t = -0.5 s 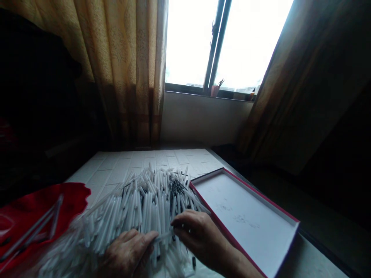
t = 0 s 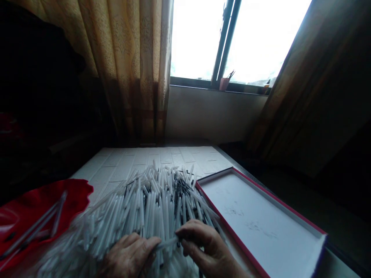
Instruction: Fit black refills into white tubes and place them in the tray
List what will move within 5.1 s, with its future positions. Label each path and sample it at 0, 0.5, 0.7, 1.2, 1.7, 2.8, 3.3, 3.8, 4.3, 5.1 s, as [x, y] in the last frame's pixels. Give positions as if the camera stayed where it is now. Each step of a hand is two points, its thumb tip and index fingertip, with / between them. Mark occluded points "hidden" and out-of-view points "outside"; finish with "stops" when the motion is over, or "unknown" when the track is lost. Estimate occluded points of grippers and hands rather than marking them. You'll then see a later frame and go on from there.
white pen tube: [164, 243] [163, 245] [165, 247] [166, 249] [167, 251] [166, 248] [166, 250] [165, 249] [165, 252] [165, 240]
right hand: [182, 243]/[174, 240] [181, 243]/[170, 239] [181, 243]/[174, 244] [182, 246]/[180, 250] [182, 243]/[188, 259] [183, 247]/[180, 248] [182, 244]/[188, 262] [184, 247]/[183, 254] [180, 254]/[180, 255] [181, 242]/[177, 242]

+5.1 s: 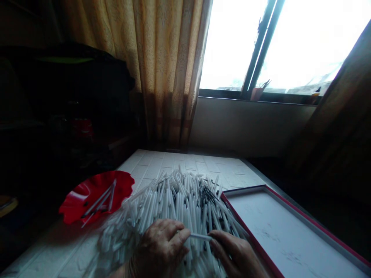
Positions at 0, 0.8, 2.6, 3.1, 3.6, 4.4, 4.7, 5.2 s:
white pen tube: [196, 236] [194, 228] [193, 224] [192, 224] [192, 225] [192, 225] [192, 226] [192, 238]
left hand: [187, 243]/[191, 234] [140, 215]/[145, 207] [176, 215]/[172, 214] [177, 216]/[175, 215] [176, 217]/[175, 216] [175, 215]/[174, 215] [176, 217]/[175, 217] [177, 226]/[164, 245]

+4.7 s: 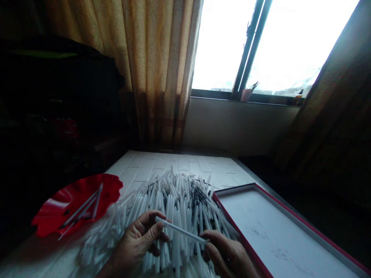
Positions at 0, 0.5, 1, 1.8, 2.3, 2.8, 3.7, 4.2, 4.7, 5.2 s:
white pen tube: [181, 230] [181, 243] [182, 257] [181, 246] [239, 209] hidden hidden hidden hidden hidden
shallow white tray with red rim: [280, 235] [280, 235] [280, 235] [280, 235] [280, 235] [289, 246] [320, 271] [292, 242] [288, 236] [288, 236]
left hand: [163, 222]/[164, 221] [164, 232]/[150, 253] [168, 246]/[156, 268] [167, 242]/[172, 237] unknown
right hand: [205, 244]/[199, 246] [201, 253]/[197, 258] [196, 266]/[191, 270] [201, 256]/[197, 257] [247, 212]/[244, 219] [226, 210]/[228, 217] [237, 218]/[235, 216] [224, 202]/[225, 200] [226, 201]/[224, 204] [220, 222]/[213, 221]

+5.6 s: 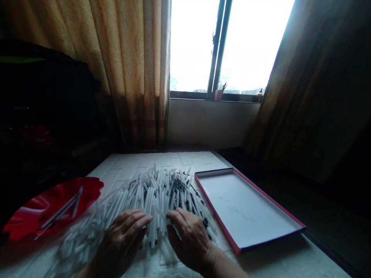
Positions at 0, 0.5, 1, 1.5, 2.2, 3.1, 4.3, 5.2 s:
shallow white tray with red rim: [243, 205] [243, 205] [243, 205] [243, 205] [241, 203] [232, 195] stops
white pen tube: [162, 215] [157, 226] [155, 221] [155, 222] [159, 223] [158, 222] [158, 226] [144, 214]
left hand: [143, 228]/[153, 221] [144, 227]/[149, 216] [137, 221]/[140, 219] [138, 225]/[144, 223] [143, 228]/[150, 225] [138, 224]/[144, 222] [139, 231]/[147, 227] [128, 225]/[137, 213]
right hand: [173, 226]/[165, 221] [169, 238]/[161, 234] [174, 225]/[170, 222] [173, 215]/[167, 217] [208, 198]/[200, 194] [178, 211]/[175, 221] [185, 199]/[181, 208] [190, 193]/[190, 199]

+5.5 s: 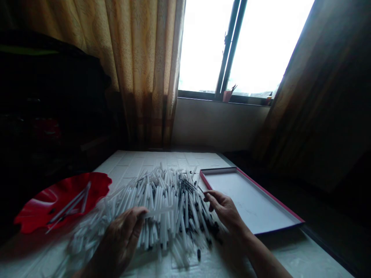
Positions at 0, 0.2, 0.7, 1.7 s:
right hand: [205, 194]/[203, 196] [204, 196]/[202, 195] [204, 200]/[199, 199] [180, 226]/[179, 227]

